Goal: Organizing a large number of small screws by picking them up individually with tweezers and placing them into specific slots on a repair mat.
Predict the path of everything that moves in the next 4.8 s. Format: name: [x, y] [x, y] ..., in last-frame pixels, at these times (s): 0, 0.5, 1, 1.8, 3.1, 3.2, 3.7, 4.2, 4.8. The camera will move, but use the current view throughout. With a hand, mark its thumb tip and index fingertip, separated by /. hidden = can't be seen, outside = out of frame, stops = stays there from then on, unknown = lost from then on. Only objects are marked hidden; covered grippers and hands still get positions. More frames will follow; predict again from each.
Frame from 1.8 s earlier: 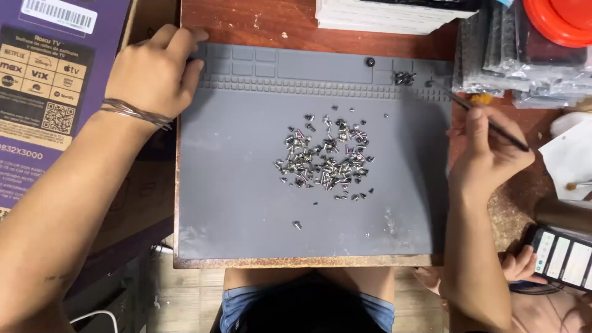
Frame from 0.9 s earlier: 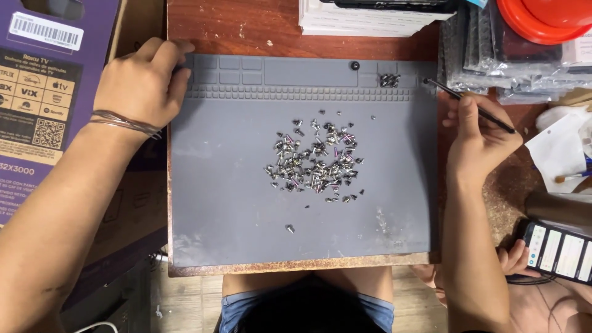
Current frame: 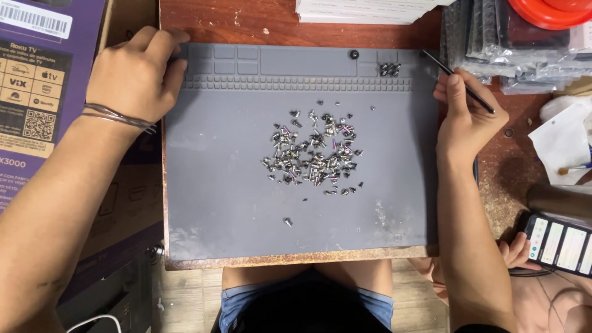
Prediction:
metal tweezers: [460, 83] [461, 84] [467, 87] [388, 71] [396, 122] [394, 132] [391, 131] [395, 129] [397, 72]
small black screw: [424, 53] [424, 54] [428, 53] [345, 51] stops
long silver screw: hidden hidden hidden hidden hidden hidden hidden [342, 125] [347, 50]
right hand: [456, 75]/[455, 70] [457, 76]/[455, 72] [465, 80]/[463, 77] [378, 64]/[378, 60] [370, 121]/[371, 114] [372, 129]/[373, 125] [373, 128]/[374, 125] [379, 126]/[379, 123] [389, 63]/[386, 66]

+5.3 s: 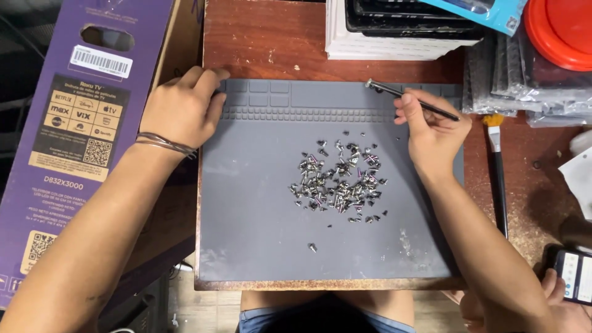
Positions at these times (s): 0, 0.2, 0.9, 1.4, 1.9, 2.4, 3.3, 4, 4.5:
metal tweezers: [414, 101] [414, 101] [413, 104] [417, 106] [420, 114] [423, 115] [421, 115] [425, 111] [424, 110]
long silver screw: [369, 83] [368, 84] [368, 85] [369, 86] [368, 106] stops
right hand: [406, 95]/[406, 92] [406, 96]/[406, 93] [404, 99]/[405, 94] [407, 101]/[410, 96] [411, 108]/[413, 105] [411, 109]/[412, 109] [408, 112]/[410, 109] [414, 109]/[415, 108] [414, 108]/[412, 107]

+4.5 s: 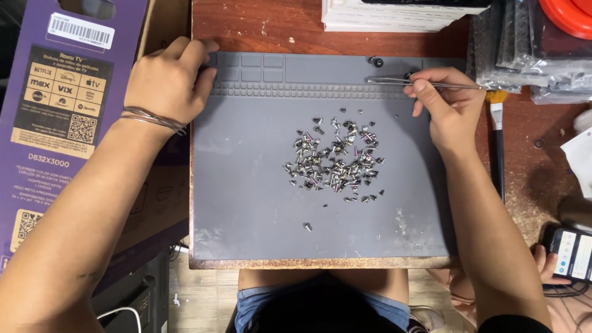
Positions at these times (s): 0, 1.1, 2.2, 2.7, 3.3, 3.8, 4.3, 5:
metal tweezers: [426, 84] [429, 82] [350, 215] [347, 219] [364, 168] [335, 114] [268, 76] [266, 83]
short silver screw: [307, 227] [307, 227] [307, 227] [306, 226] [317, 177] [288, 121] [229, 92] [229, 93]
right hand: [416, 81]/[413, 81] [422, 78]/[419, 81] [343, 229]/[334, 225] [339, 231]/[331, 230] [354, 175]/[352, 168] [327, 114]/[325, 110] [257, 78]/[257, 76] [254, 85]/[255, 82]

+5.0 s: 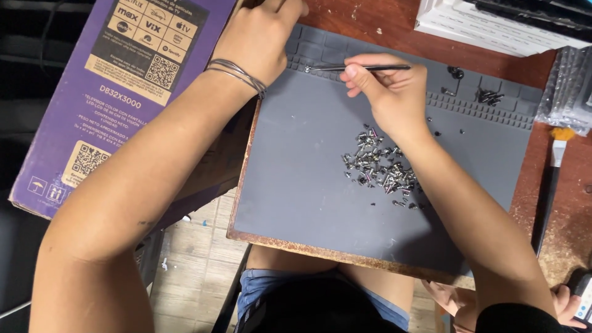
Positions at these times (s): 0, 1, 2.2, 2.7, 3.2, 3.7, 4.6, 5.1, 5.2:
metal tweezers: [360, 68] [446, 162] [460, 152] [451, 151] [458, 145] [373, 63] [375, 61] [487, 174] [487, 182]
wide-headed metal screw: hidden hidden hidden [385, 163] [394, 152] [315, 62] [310, 63] stops
left hand: [264, 43]/[298, 14] [259, 42]/[290, 22] [264, 40]/[301, 18] [266, 36]/[297, 20] [276, 33]/[301, 18] [265, 42]/[300, 15] stops
right hand: [348, 66]/[347, 64] [425, 160]/[427, 156] [440, 152]/[443, 149] [437, 153]/[437, 148] [442, 143]/[442, 140] [363, 61]/[361, 59] [364, 63]/[366, 57] [466, 172]/[465, 167] [467, 179]/[466, 173]

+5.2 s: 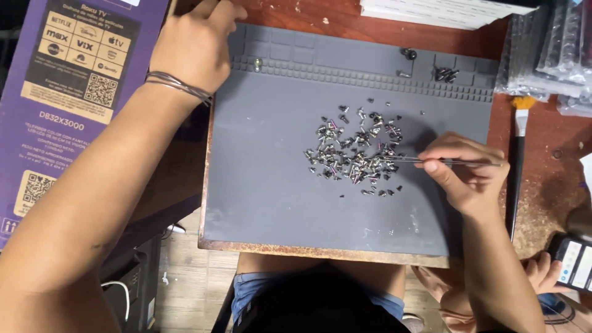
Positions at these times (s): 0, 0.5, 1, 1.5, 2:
metal tweezers: [443, 161] [435, 169] [427, 173] [422, 178] [421, 178]
left hand: [206, 41]/[238, 19] [213, 33]/[238, 19] [212, 37]/[239, 18] [214, 35]/[241, 16] [217, 32]/[241, 17]
right hand: [424, 161]/[423, 154] [408, 164]/[410, 163] [403, 166]/[405, 165] [398, 169]/[400, 167] [399, 168]/[402, 165]

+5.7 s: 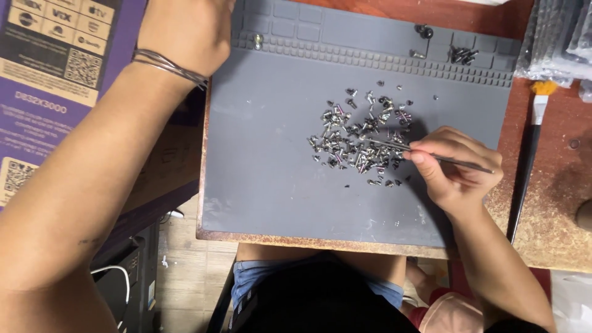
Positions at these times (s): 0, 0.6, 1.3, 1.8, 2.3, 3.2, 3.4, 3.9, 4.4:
metal tweezers: [429, 155] [319, 48] [310, 48] [355, 50] [446, 139] [456, 150] [462, 152] [459, 150] [455, 150]
small silver screw: [364, 138] [268, 48] stops
right hand: [411, 150]/[415, 145] [304, 43]/[306, 50] [293, 42]/[296, 47] [333, 46]/[338, 43] [429, 131]/[432, 130] [441, 140]/[441, 147] [447, 141]/[446, 146] [443, 141]/[445, 143] [440, 139]/[442, 144]

